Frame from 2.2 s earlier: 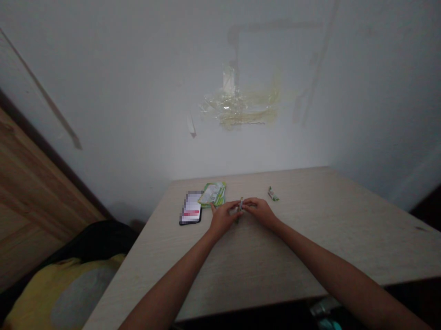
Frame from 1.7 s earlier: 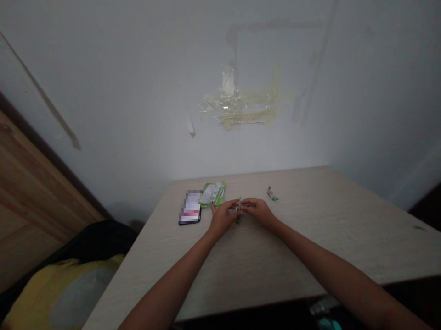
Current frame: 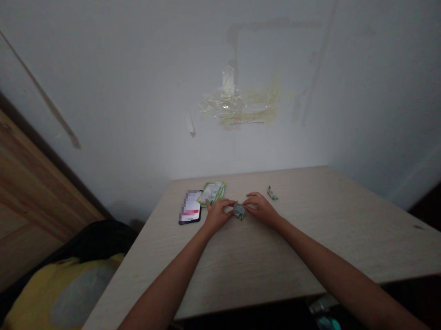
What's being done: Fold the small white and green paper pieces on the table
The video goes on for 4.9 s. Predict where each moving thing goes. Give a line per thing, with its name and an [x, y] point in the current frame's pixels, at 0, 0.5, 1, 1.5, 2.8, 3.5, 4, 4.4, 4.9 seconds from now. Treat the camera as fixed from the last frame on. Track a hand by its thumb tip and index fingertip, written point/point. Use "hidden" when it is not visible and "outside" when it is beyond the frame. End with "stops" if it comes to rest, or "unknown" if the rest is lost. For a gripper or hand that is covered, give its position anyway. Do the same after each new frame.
left hand: [234, 211]/[236, 203] [234, 212]/[235, 209] [233, 215]/[235, 212] [234, 215]/[234, 214] [236, 214]/[238, 210] [238, 212]/[239, 207] [236, 210]/[236, 205] stops
right hand: [245, 207]/[241, 206] [248, 209]/[244, 209] [247, 211]/[243, 211] [248, 213]/[242, 214] [244, 213]/[244, 212] [244, 212]/[244, 212] [245, 210]/[242, 212] [245, 212]/[242, 214] [244, 216]/[242, 217]

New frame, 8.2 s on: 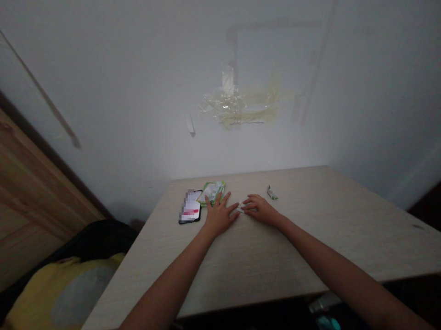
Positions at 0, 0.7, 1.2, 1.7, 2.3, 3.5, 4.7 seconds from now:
left hand: [239, 213]/[239, 204] [233, 211]/[235, 209] stops

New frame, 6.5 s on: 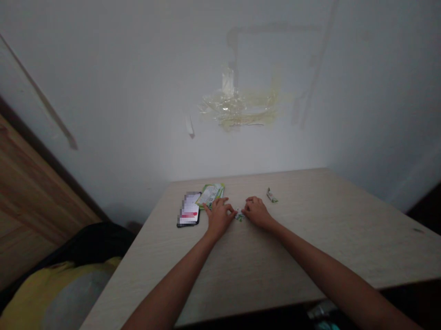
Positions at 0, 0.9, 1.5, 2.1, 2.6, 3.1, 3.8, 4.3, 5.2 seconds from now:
right hand: [243, 211]/[245, 209] [243, 211]/[245, 210] [243, 212]/[241, 211] [245, 211]/[240, 208] [244, 215]/[240, 215] [245, 213]/[238, 212] [243, 215]/[238, 212] [241, 213]/[238, 212] [242, 212]/[236, 206]

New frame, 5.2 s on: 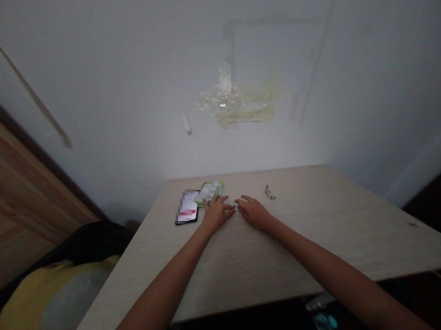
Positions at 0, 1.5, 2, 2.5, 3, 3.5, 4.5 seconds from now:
right hand: [241, 209]/[234, 203] [243, 212]/[239, 213] [246, 215]/[240, 216] [245, 211]/[238, 209] [242, 210]/[238, 209] [242, 210]/[237, 209] [240, 206]/[236, 202]

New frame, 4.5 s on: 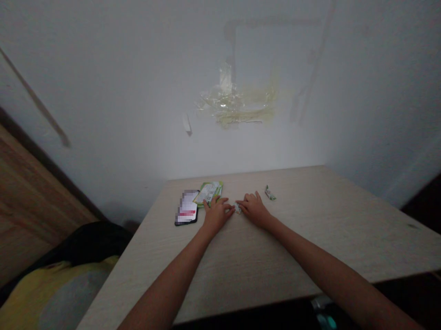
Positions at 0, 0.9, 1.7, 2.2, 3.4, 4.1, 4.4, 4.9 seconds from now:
right hand: [240, 207]/[236, 203] [243, 213]/[237, 213] [243, 213]/[239, 215] [243, 211]/[242, 208] [243, 212]/[242, 211] [244, 206]/[243, 206] [245, 206]/[242, 207] [245, 210]/[240, 211]

